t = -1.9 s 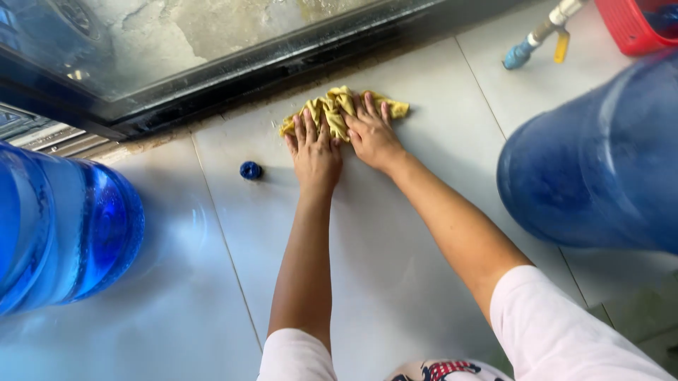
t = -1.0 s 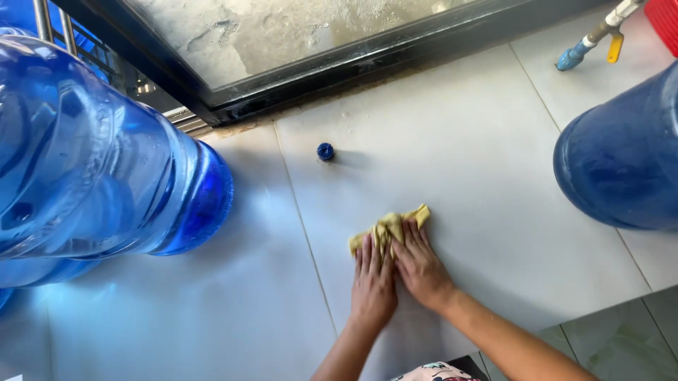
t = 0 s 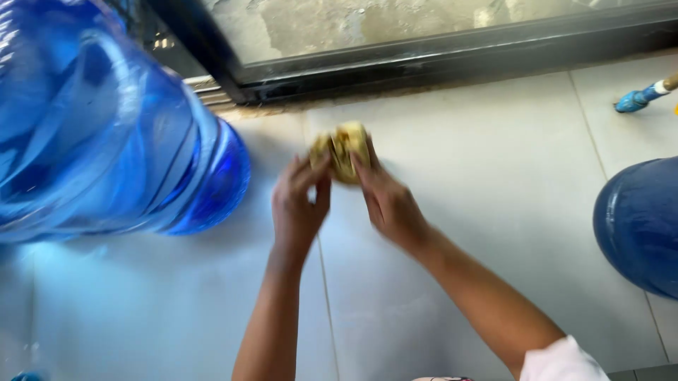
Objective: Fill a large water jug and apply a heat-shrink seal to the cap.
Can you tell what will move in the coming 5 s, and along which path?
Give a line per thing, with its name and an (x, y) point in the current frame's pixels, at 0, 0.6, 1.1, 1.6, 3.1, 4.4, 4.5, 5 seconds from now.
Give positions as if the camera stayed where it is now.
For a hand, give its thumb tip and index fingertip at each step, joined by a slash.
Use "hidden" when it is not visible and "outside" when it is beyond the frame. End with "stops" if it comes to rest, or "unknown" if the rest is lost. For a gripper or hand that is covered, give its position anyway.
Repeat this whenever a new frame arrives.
yellow cleaning cloth: (343, 151) (302, 163) (309, 127) (406, 136) (388, 171) (482, 302) (479, 319) (439, 283)
left hand: (326, 173)/(327, 155) (312, 193)/(306, 167) (317, 142)/(313, 119) (395, 137)/(396, 133) (389, 200)/(396, 171) (417, 262)/(422, 259) (415, 265)/(421, 262) (440, 315)/(434, 280)
right hand: (367, 182)/(354, 153) (320, 190)/(307, 165) (329, 127)/(312, 118) (418, 141)/(417, 111) (411, 194)/(400, 172) (560, 297)/(556, 288) (557, 311)/(558, 303) (484, 303)/(478, 290)

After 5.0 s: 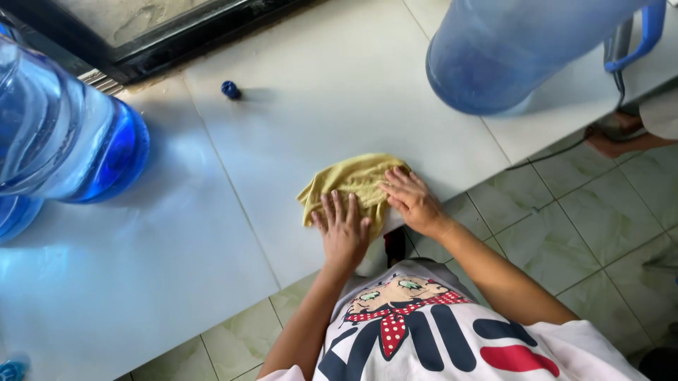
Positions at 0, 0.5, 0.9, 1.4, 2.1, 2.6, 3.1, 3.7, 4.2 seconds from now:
yellow cleaning cloth: (355, 187) (324, 74) (337, 82) (380, 233) (268, 267) (345, 201) (366, 190) (361, 194) (357, 170)
left hand: (366, 213)/(351, 186) (340, 90)/(321, 67) (347, 114)/(338, 92) (368, 236)/(363, 230) (215, 266)/(211, 262) (294, 207)/(282, 211) (329, 193)/(328, 192) (351, 237)/(337, 236) (366, 201)/(349, 177)
right hand: (393, 188)/(386, 180) (343, 82)/(337, 69) (362, 107)/(356, 91) (373, 247)/(381, 211) (332, 237)/(315, 215) (398, 176)/(402, 173) (425, 153)/(428, 151) (420, 182)/(417, 178) (367, 188)/(358, 166)

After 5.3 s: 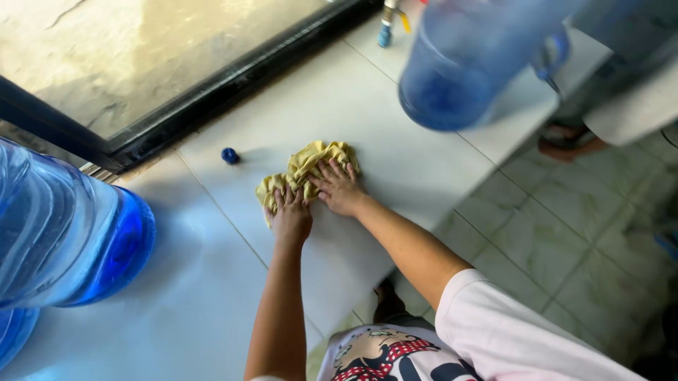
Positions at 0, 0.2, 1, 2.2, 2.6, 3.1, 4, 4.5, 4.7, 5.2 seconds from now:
yellow cleaning cloth: (305, 171) (306, 233) (310, 294) (207, 164) (262, 286) (288, 341) (167, 293) (184, 360) outside (200, 328)
left hand: (305, 202)/(300, 188) (305, 275)/(299, 254) (314, 319)/(295, 301) (207, 183)/(197, 173) (264, 331)/(252, 312) outside/(266, 366) (167, 326)/(159, 302) outside outside (201, 355)/(191, 328)
right hand: (318, 193)/(308, 173) (322, 255)/(311, 235) (332, 309)/(313, 297) (223, 189)/(214, 177) (287, 315)/(271, 303) (314, 371)/(291, 359) (182, 314)/(174, 299) outside/(191, 376) outside (215, 354)/(206, 338)

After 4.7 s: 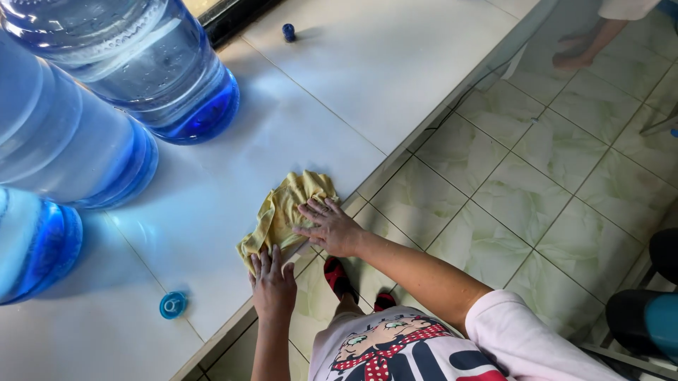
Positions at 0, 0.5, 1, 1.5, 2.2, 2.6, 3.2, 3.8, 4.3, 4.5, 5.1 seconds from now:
yellow cleaning cloth: (284, 214) (282, 176) (303, 150) (330, 122) (337, 65) outside outside (405, 21) (466, 26) (454, 48) (383, 32)
left hand: (289, 261)/(275, 243) (286, 196)/(275, 178) (318, 167)/(304, 146) (341, 137)/(337, 125) (349, 81)/(342, 64) (359, 1)/outside outside (418, 45)/(412, 34) (476, 53)/(473, 36) (460, 83)/(455, 66) (400, 54)/(393, 44)
right hand: (310, 239)/(292, 227) (298, 194)/(287, 186) (327, 164)/(319, 154) (360, 144)/(353, 136) (362, 87)/(352, 74) (362, 23)/(357, 5) (355, 14)/outside (425, 62)/(428, 22) (484, 37)/(482, 26) (468, 68)/(465, 55) (392, 44)/(385, 37)

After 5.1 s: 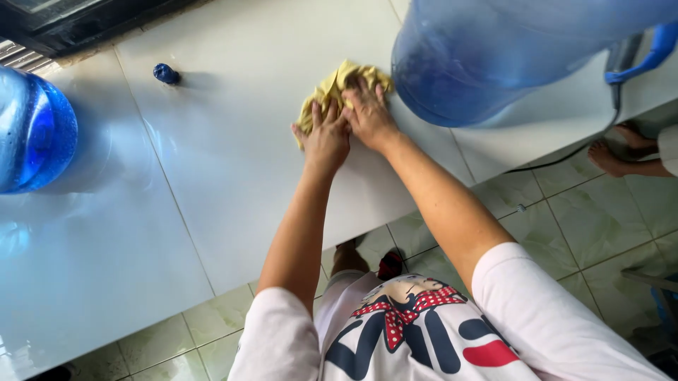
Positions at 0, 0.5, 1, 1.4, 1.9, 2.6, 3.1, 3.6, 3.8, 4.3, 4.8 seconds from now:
yellow cleaning cloth: (339, 93) (340, 26) (348, 137) (346, 242) (314, 231) (272, 62) (258, 29) (276, 90) (264, 157) (251, 276) (242, 191)
left hand: (346, 130)/(347, 111) (336, 63)/(343, 47) (342, 182)/(337, 162) (320, 264)/(322, 253) (282, 230)/(252, 209) (272, 77)/(264, 50) (259, 47)/(246, 22) (271, 121)/(265, 97) (257, 192)/(252, 165) (233, 316)/(226, 288) (240, 212)/(223, 187)
right hand: (343, 112)/(342, 97) (343, 45)/(348, 31) (363, 171)/(361, 157) (365, 244)/(359, 238) (333, 212)/(325, 187) (281, 87)/(277, 57) (268, 54)/(266, 32) (283, 115)/(277, 80) (272, 175)/(268, 143) (251, 299)/(245, 268) (250, 215)/(237, 187)

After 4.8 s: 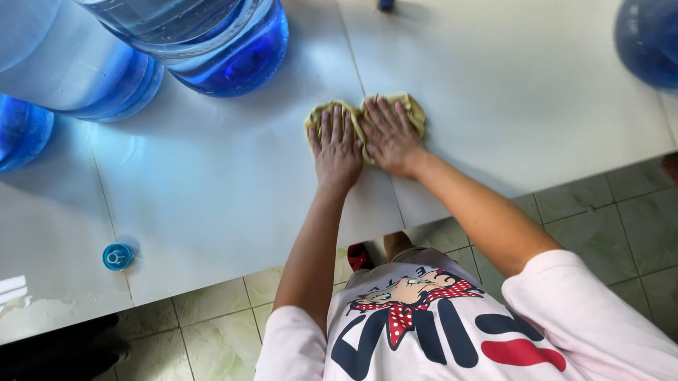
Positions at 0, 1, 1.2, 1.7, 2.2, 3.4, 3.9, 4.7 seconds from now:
yellow cleaning cloth: (363, 123) (332, 94) (337, 160) (311, 242) (272, 167) (236, 260) (112, 299) (226, 191)
light blue round bottle cap: (118, 256) (118, 256) (118, 256) (118, 256) (118, 256) (118, 256) (131, 278) (271, 199)
left hand: (357, 143)/(345, 115) (326, 114)/(317, 88) (328, 184)/(320, 158) (298, 257)/(289, 235) (275, 180)/(256, 158) (226, 292)/(222, 280) (92, 317)/(82, 302) (239, 200)/(230, 179)
right hand: (366, 148)/(359, 118) (335, 116)/(330, 84) (341, 189)/(337, 156) (316, 262)/(307, 233) (277, 191)/(269, 160) (240, 283)/(222, 266) (120, 313)/(111, 302) (230, 214)/(225, 185)

